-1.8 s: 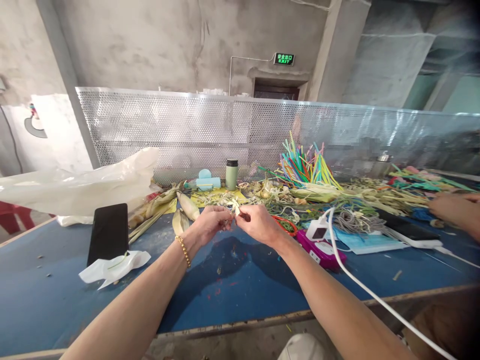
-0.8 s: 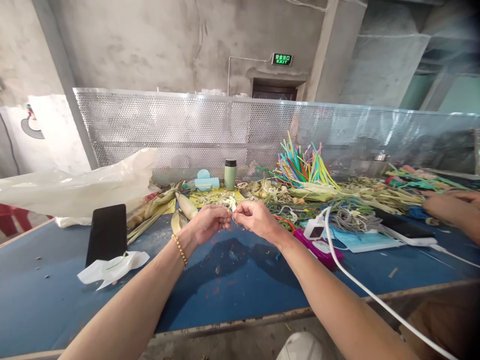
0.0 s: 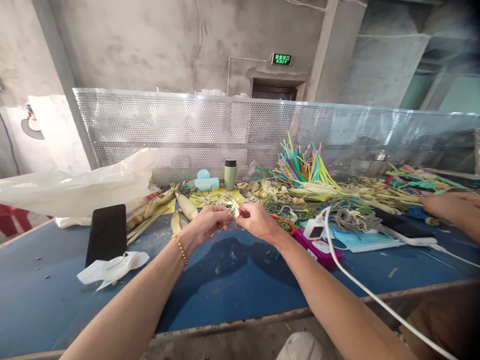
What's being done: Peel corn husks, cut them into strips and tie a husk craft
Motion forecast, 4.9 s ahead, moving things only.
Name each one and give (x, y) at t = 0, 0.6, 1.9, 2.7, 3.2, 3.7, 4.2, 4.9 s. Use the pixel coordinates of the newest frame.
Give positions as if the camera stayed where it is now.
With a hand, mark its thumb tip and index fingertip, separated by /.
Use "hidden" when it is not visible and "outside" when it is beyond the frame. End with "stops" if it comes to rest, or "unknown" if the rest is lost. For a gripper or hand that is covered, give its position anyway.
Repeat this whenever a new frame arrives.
left hand: (233, 220)/(230, 220) (233, 220)/(229, 221) (235, 216)/(229, 220) (235, 216)/(230, 221) (231, 208)/(228, 215) (235, 210)/(230, 216) (233, 212)/(229, 216) (235, 215)/(229, 220)
right hand: (238, 219)/(242, 223) (238, 219)/(241, 221) (235, 217)/(236, 220) (237, 221)/(237, 221) (231, 213)/(234, 220) (239, 214)/(237, 219) (237, 219)/(237, 226) (238, 208)/(239, 212)

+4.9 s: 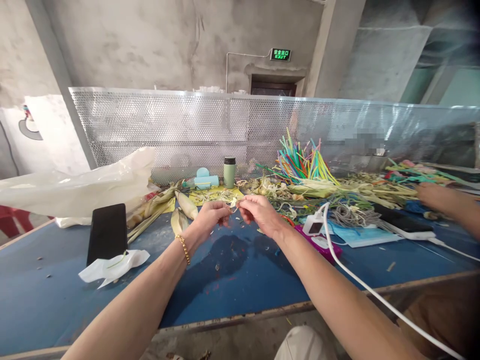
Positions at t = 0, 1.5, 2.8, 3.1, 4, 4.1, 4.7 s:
left hand: (234, 212)/(229, 218) (225, 212)/(230, 209) (231, 215)/(232, 218) (229, 215)/(228, 219) (225, 208)/(225, 211) (228, 205)/(229, 208) (238, 209)/(233, 218)
right hand: (237, 206)/(238, 210) (239, 206)/(234, 206) (237, 213)/(243, 215) (239, 217)/(247, 218) (240, 211)/(244, 213) (239, 211)/(244, 214) (236, 210)/(239, 216)

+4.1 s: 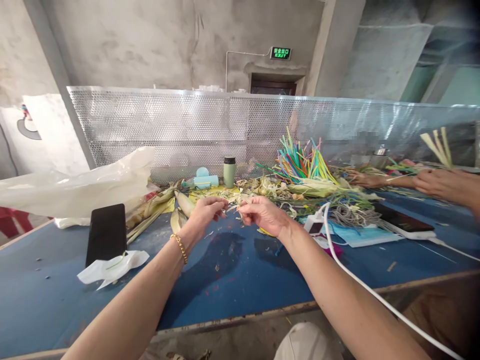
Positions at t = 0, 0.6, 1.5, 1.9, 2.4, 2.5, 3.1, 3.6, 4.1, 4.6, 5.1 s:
left hand: (228, 205)/(229, 207) (239, 209)/(234, 218) (237, 212)/(230, 219) (234, 216)/(229, 221) (230, 221)/(227, 223) (233, 220)/(230, 222) (239, 210)/(232, 218) (242, 215)/(235, 220) (240, 217)/(230, 221) (241, 223)/(236, 228) (243, 211)/(237, 223)
right hand: (240, 211)/(245, 214) (236, 210)/(240, 216) (234, 213)/(241, 218) (233, 214)/(239, 221) (239, 221)/(243, 222) (240, 220)/(243, 222) (237, 209)/(241, 215) (237, 203)/(243, 214) (236, 203)/(241, 212) (240, 207)/(243, 215) (235, 204)/(240, 216)

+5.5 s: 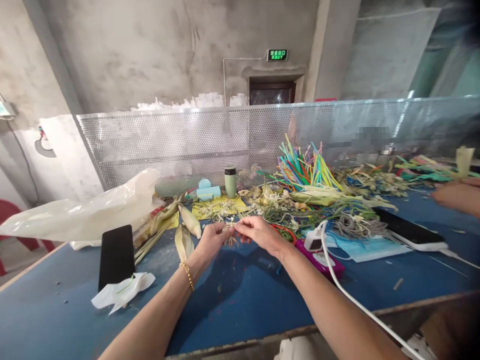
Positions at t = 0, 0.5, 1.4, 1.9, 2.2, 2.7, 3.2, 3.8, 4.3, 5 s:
left hand: (238, 228)/(232, 240) (242, 233)/(236, 243) (231, 228)/(231, 231) (231, 232)/(225, 240) (236, 232)/(233, 236) (232, 231)/(231, 237) (226, 218)/(226, 228) (228, 222)/(223, 230) (241, 237)/(237, 241) (237, 236)/(232, 236)
right hand: (234, 224)/(237, 234) (235, 228)/(238, 233) (232, 231)/(237, 235) (230, 237)/(234, 240) (229, 235)/(237, 241) (234, 231)/(237, 238) (230, 233)/(235, 241) (230, 232)/(231, 237) (236, 236)/(235, 241) (233, 231)/(233, 239)

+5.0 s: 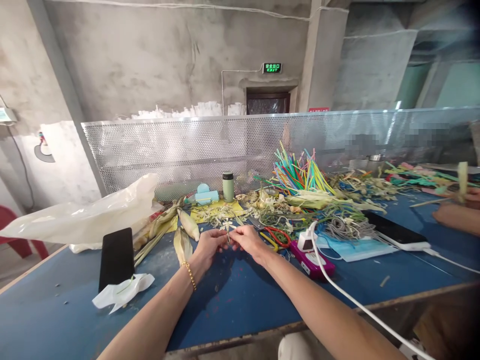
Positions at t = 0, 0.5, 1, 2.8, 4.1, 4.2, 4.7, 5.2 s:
small tied corn husk craft: (227, 231) (210, 212) hidden hidden hidden hidden hidden hidden
black smartphone: (117, 259) (117, 259) (117, 259) (130, 248) (234, 231) stops
left hand: (234, 237)/(230, 236) (216, 211)/(210, 212) (217, 209)/(213, 211) (123, 243)/(126, 235) (241, 239)/(242, 244) (242, 240)/(241, 244) stops
right hand: (230, 232)/(230, 239) (239, 225)/(234, 226) (241, 223)/(235, 222) (188, 253)/(182, 257) (252, 190)/(224, 197) stops

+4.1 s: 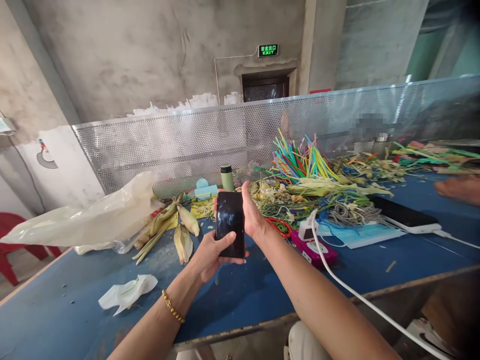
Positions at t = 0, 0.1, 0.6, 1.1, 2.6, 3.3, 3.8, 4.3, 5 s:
left hand: (236, 232)/(239, 237) (238, 234)/(239, 237) (240, 234)/(239, 238) (240, 234)/(240, 234) (243, 240)/(244, 236) (243, 242)/(245, 238) (244, 244)/(246, 240) stops

